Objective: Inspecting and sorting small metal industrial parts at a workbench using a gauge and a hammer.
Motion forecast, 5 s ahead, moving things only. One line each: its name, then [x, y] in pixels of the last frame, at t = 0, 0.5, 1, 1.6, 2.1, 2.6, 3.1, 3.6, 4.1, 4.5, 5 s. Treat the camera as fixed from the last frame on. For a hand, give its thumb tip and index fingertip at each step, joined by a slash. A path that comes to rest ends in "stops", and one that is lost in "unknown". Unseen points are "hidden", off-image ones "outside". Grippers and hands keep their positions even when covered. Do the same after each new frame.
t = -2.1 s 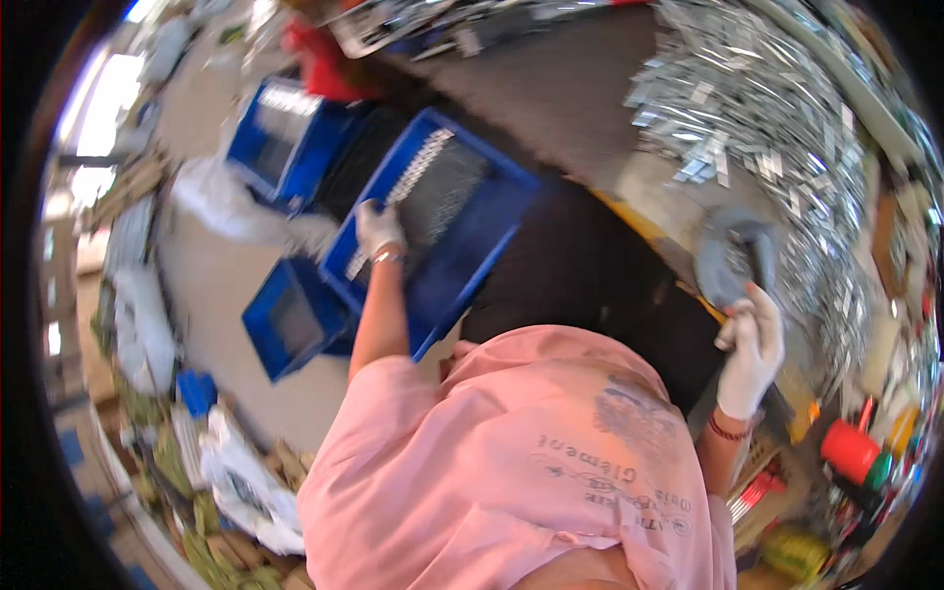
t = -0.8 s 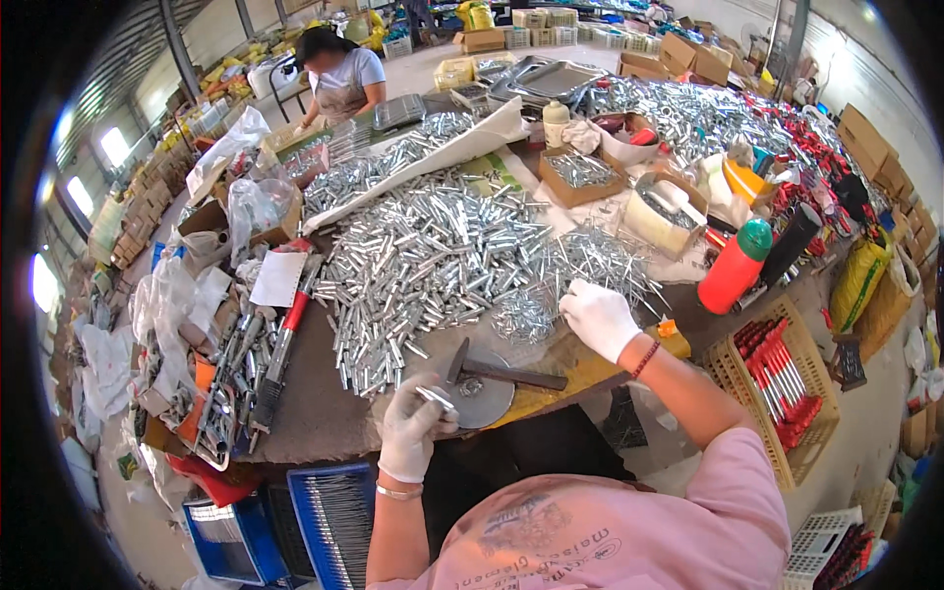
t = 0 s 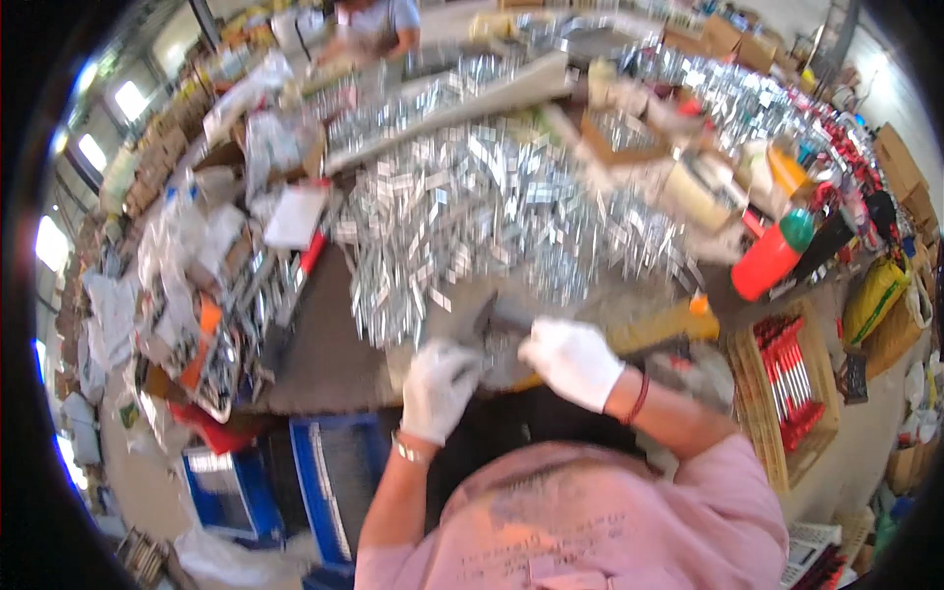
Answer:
hammer with dark handle: [513, 314] [513, 314] [513, 314] [513, 314] [513, 314] [513, 314] [521, 310] [522, 357] [517, 318] stops
silver metal sleeve: [477, 358] [479, 363] [485, 362] [490, 361] [491, 359] [492, 359] [493, 358] [490, 362] [487, 365] [488, 363] [370, 417]
thin metal rod: [508, 354] [508, 357] [504, 357] [525, 352] [505, 356] [514, 353] [524, 350] [544, 344] [516, 367] [512, 396] [409, 441]
left hand: [478, 371]/[474, 363] [482, 371]/[477, 362] [483, 369]/[481, 360] [485, 371]/[482, 364] [485, 368]/[482, 362] [487, 366]/[483, 359] [489, 367]/[485, 360] [482, 370]/[477, 363] [483, 374]/[478, 363] [486, 384]/[464, 351] [386, 427]/[361, 415]
right hand: [533, 357]/[531, 359] [532, 352]/[532, 353] [521, 352]/[523, 352] [553, 287]/[553, 288] [505, 339]/[486, 329] [503, 347]/[471, 326] [552, 326]/[534, 301] [567, 373]/[536, 357] [534, 372]/[539, 365] [520, 411]/[515, 404] [547, 340]/[529, 311]

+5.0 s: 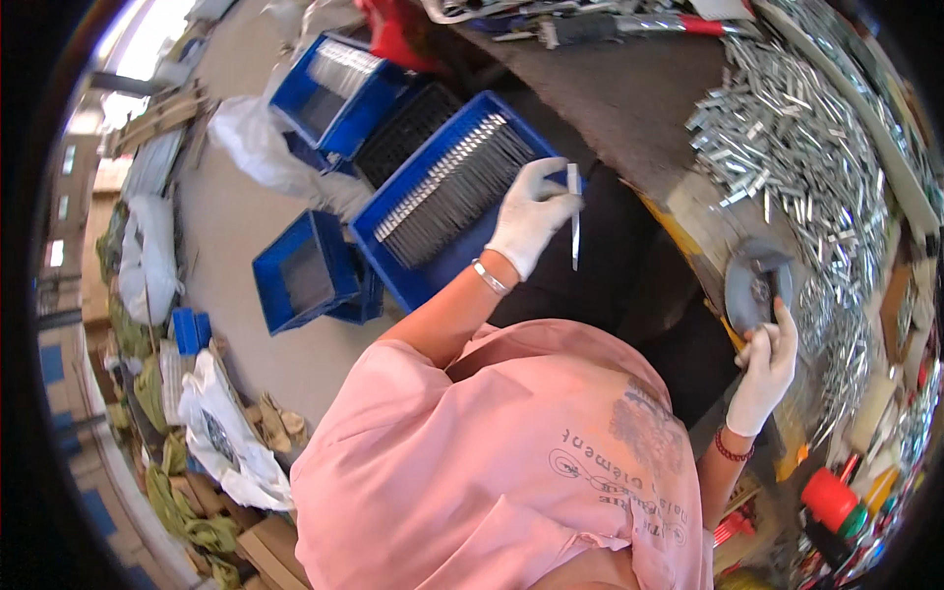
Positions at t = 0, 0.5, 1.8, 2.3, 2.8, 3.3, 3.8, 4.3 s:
silver metal sleeve: [572, 180] [424, 185] hidden hidden hidden hidden hidden hidden
silver metal sleeve: hidden hidden [719, 263] [726, 275] [728, 279] [722, 286] [723, 289] [732, 292]
thin metal rod: hidden hidden hidden [752, 315] [735, 293] [728, 297] [746, 318] hidden
left hand: [578, 205]/[563, 168] [433, 185]/[416, 179] [710, 260]/[737, 243] [723, 284]/[727, 275] [724, 281]/[727, 272] [711, 284]/[721, 280] stops
right hand: [761, 333]/[776, 301] [768, 327]/[779, 302] [831, 348]/[829, 345] [759, 331]/[757, 328] [746, 311]/[742, 309] [737, 316]/[734, 304] [789, 309]/[788, 310] [749, 305]/[751, 299]

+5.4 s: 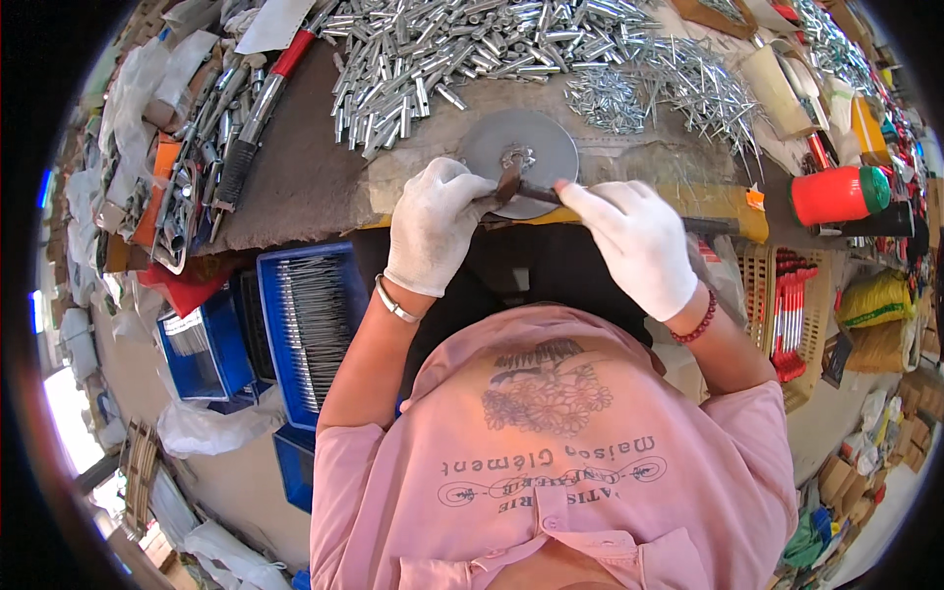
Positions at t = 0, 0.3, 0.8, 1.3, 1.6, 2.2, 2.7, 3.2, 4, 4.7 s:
hammer with dark handle: [543, 193] [548, 199] [552, 149] stops
silver metal sleeve: [493, 196] [489, 197] [498, 200] [494, 197] [437, 198] [309, 351] hidden hidden hidden hidden
thin metal rod: hidden [573, 188] [536, 197] [516, 245] [472, 255] hidden hidden hidden hidden hidden
left hand: [495, 202]/[490, 194] [493, 203]/[488, 191] [494, 209]/[489, 197] [487, 227]/[460, 183] [452, 227]/[419, 192] [313, 347]/[300, 354] [262, 305]/[259, 304] [375, 157]/[372, 134] [487, 197]/[487, 185] [489, 205]/[487, 191]
right hand: [603, 210]/[576, 179] [597, 226]/[572, 200] [562, 208]/[568, 195] [524, 269]/[519, 264] [537, 249]/[515, 203] [571, 174]/[556, 143] [564, 196]/[541, 170] [585, 211]/[576, 195] [659, 105]/[657, 97] [558, 191]/[558, 192]

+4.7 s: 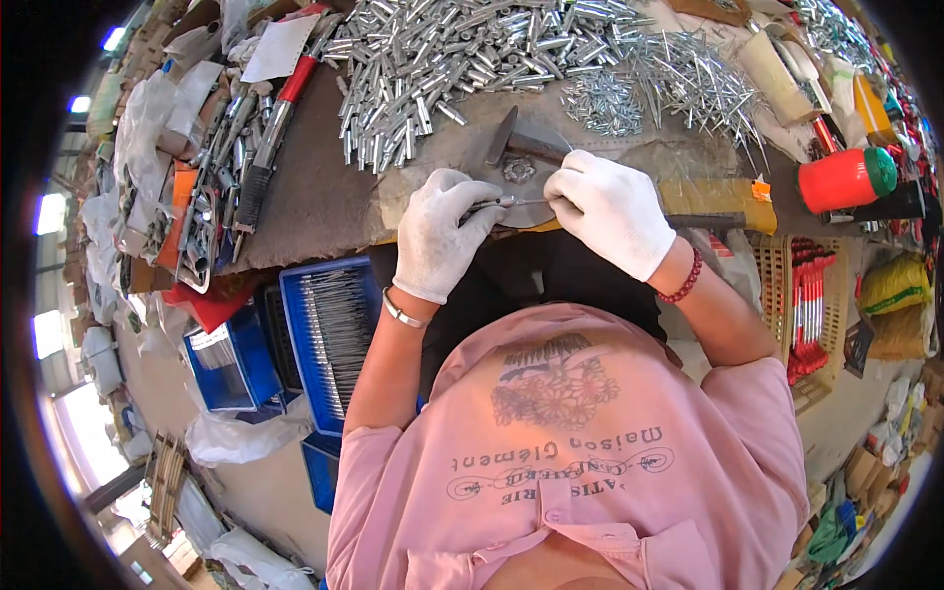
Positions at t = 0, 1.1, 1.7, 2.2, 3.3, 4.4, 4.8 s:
hammer with dark handle: [538, 150] [538, 150] [538, 150] [538, 150] [565, 179] [543, 149] [543, 149]
silver metal sleeve: [496, 202] [502, 212] [509, 207] hidden [508, 197] [499, 210] [369, 254]
thin metal rod: [533, 202] [545, 204] [533, 205] hidden [534, 187] [522, 254] [415, 283]
left hand: [496, 215]/[493, 202] [493, 219]/[494, 208] [498, 218]/[497, 210] [499, 217]/[497, 209] [498, 208]/[496, 197] [500, 243]/[473, 200] [384, 274]/[364, 257]
right hand: [561, 198]/[561, 199] [627, 140]/[624, 132] [555, 188]/[558, 183] [522, 205]/[524, 202] [604, 218]/[572, 189] [534, 280]/[527, 265] [589, 196]/[569, 155]

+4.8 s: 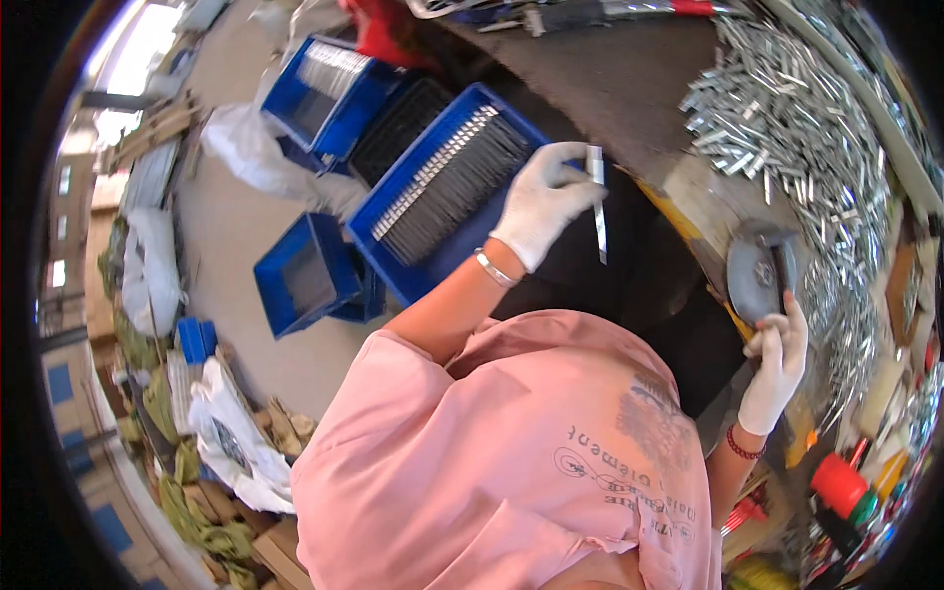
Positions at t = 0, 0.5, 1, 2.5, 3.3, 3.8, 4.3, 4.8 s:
silver metal sleeve: [596, 168] [405, 195] hidden hidden hidden hidden hidden hidden
silver metal sleeve: hidden hidden hidden [718, 245] [726, 260] [727, 262] [723, 268] [727, 272]
thin metal rod: hidden hidden hidden [830, 315] [740, 290] [740, 282] [737, 288] [747, 300]
left hand: [593, 196]/[583, 163] [418, 196]/[403, 190] [487, 109]/[484, 100] [716, 242]/[724, 232] [721, 263]/[728, 256] [720, 263]/[727, 255] [714, 267]/[725, 262] [717, 271]/[727, 266]
right hand: [767, 330]/[781, 294] [774, 320]/[780, 292] [757, 324]/[762, 299] [833, 333]/[835, 317] [753, 312]/[755, 314] [751, 301]/[752, 303] [755, 305]/[762, 300] [803, 313]/[804, 313]

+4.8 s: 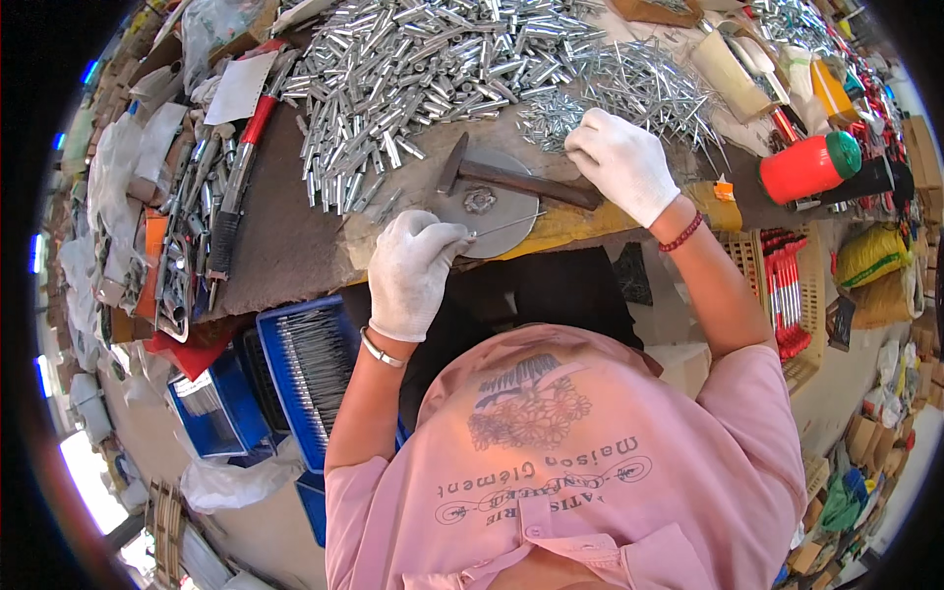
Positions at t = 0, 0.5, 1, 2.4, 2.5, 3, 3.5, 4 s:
hammer with dark handle: [512, 181] [512, 181] [512, 181] [526, 211] [515, 225] [507, 178] stops
silver metal sleeve: [468, 236] [471, 233] [471, 233] [468, 227] [468, 229] [467, 242] [454, 243] [328, 382]
thin metal rod: [509, 224] hidden hidden [491, 215] [493, 220] [502, 247] [483, 285] [365, 385]
left hand: [463, 245]/[459, 235] [461, 242]/[459, 233] [462, 240]/[458, 233] [463, 237]/[457, 228] [463, 237]/[457, 229] [463, 249]/[458, 235] [460, 272]/[430, 234] [338, 379]/[323, 381]
right hand: [579, 148]/[579, 146] [492, 223]/[492, 220] [489, 224]/[488, 221] [571, 245]/[540, 221] [570, 249]/[535, 228] [526, 258]/[534, 248] [493, 310]/[488, 296] [533, 218]/[512, 189]

